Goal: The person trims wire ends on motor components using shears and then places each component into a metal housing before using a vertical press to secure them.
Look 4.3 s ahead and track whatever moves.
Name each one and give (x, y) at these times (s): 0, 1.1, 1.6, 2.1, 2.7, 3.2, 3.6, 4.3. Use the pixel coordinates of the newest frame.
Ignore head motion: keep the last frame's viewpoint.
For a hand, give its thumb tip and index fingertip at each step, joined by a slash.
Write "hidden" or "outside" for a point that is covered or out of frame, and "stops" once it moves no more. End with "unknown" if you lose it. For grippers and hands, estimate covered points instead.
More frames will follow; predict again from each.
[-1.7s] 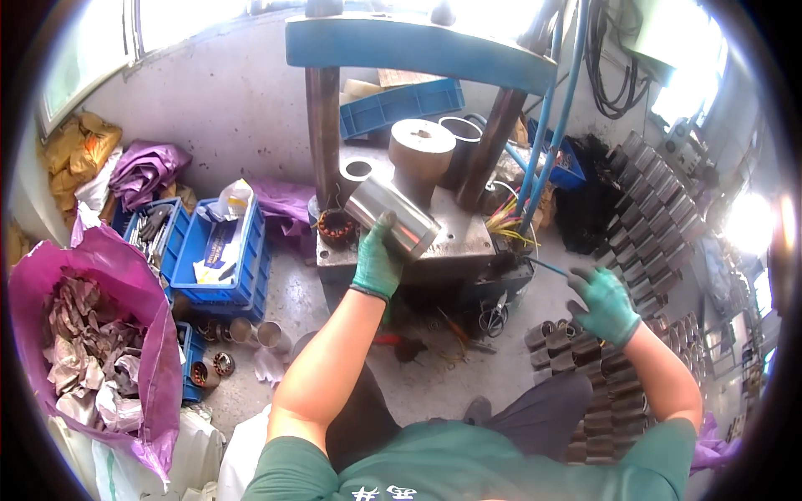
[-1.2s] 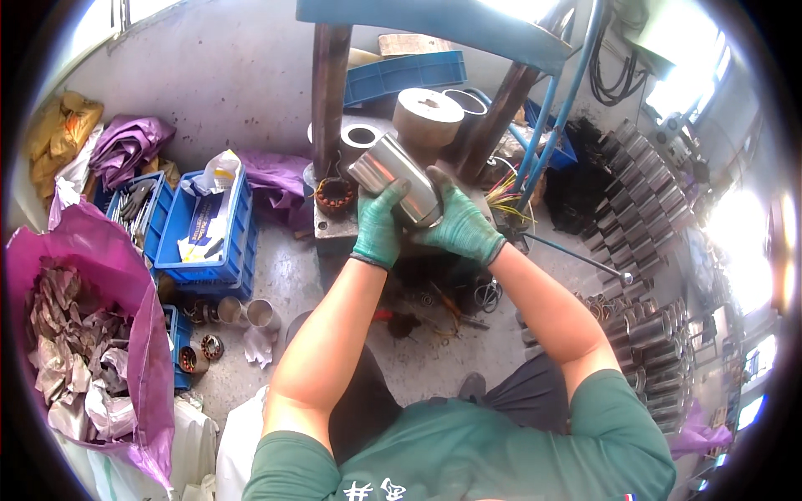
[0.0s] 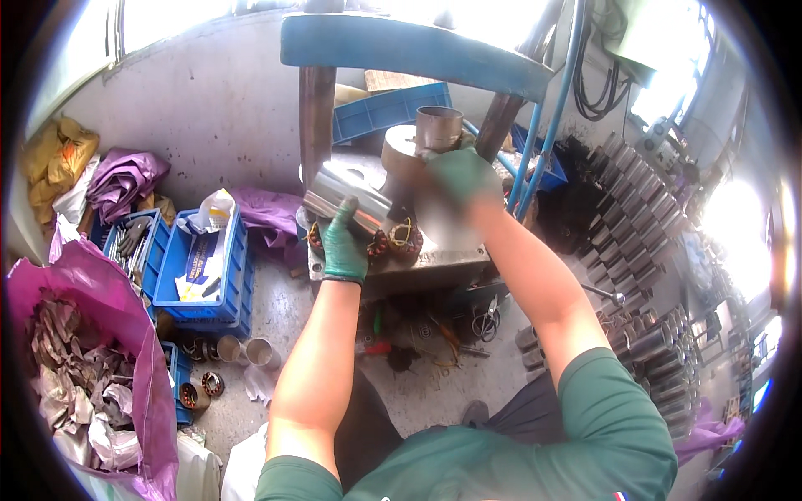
shiny cylindrical motor housing: (345, 200) (504, 312) (640, 374) (654, 370) (585, 337) stops
short steel pressing sleeve: (439, 129) (412, 122) stops
copper-wound stator with lead wires: (375, 244) (375, 244) (375, 244) (375, 244) (375, 244) (368, 246) (397, 224) (479, 299)
left hand: (342, 197)/(343, 188) (419, 295)/(432, 278) (428, 319)/(436, 308) (424, 318)/(433, 307) (335, 242)/(333, 230) (356, 267)/(353, 242) (379, 250)/(371, 228) (455, 287)/(456, 292)
right hand: (422, 158)/(448, 137) (529, 323)/(523, 324) (658, 386)/(655, 384) (664, 380)/(662, 379) (520, 336)/(522, 326) (442, 384)/(438, 373) (456, 354)/(443, 341) (492, 314)/(481, 290)

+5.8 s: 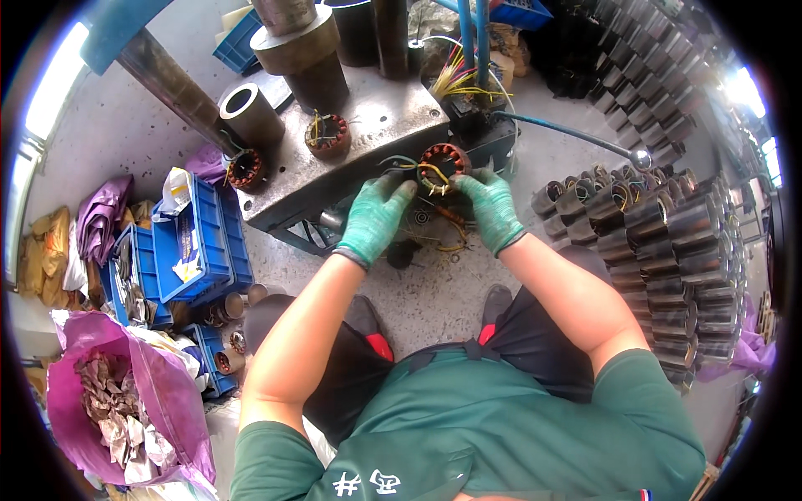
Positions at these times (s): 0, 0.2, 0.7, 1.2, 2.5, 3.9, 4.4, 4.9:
copper-wound stator with lead wires: (442, 168) (430, 181) (420, 198) (386, 217) (391, 227) (383, 230) (390, 239) (391, 239)
large metal shears: (486, 187) (486, 187) (486, 187) (474, 187) (416, 239) (434, 226) stops
left hand: (407, 184)/(397, 174) (409, 173)/(412, 170) (407, 183)/(418, 183) (377, 195)/(388, 191) (392, 210)/(393, 208) (376, 204)/(384, 199) (387, 217)/(396, 212) (388, 217)/(399, 209)
right hand: (454, 177)/(454, 176) (435, 192)/(439, 188) (433, 197)/(432, 206) (471, 184)/(469, 185) (404, 259)/(405, 232) (428, 245)/(422, 228) (425, 255)/(426, 233) (430, 247)/(432, 235)

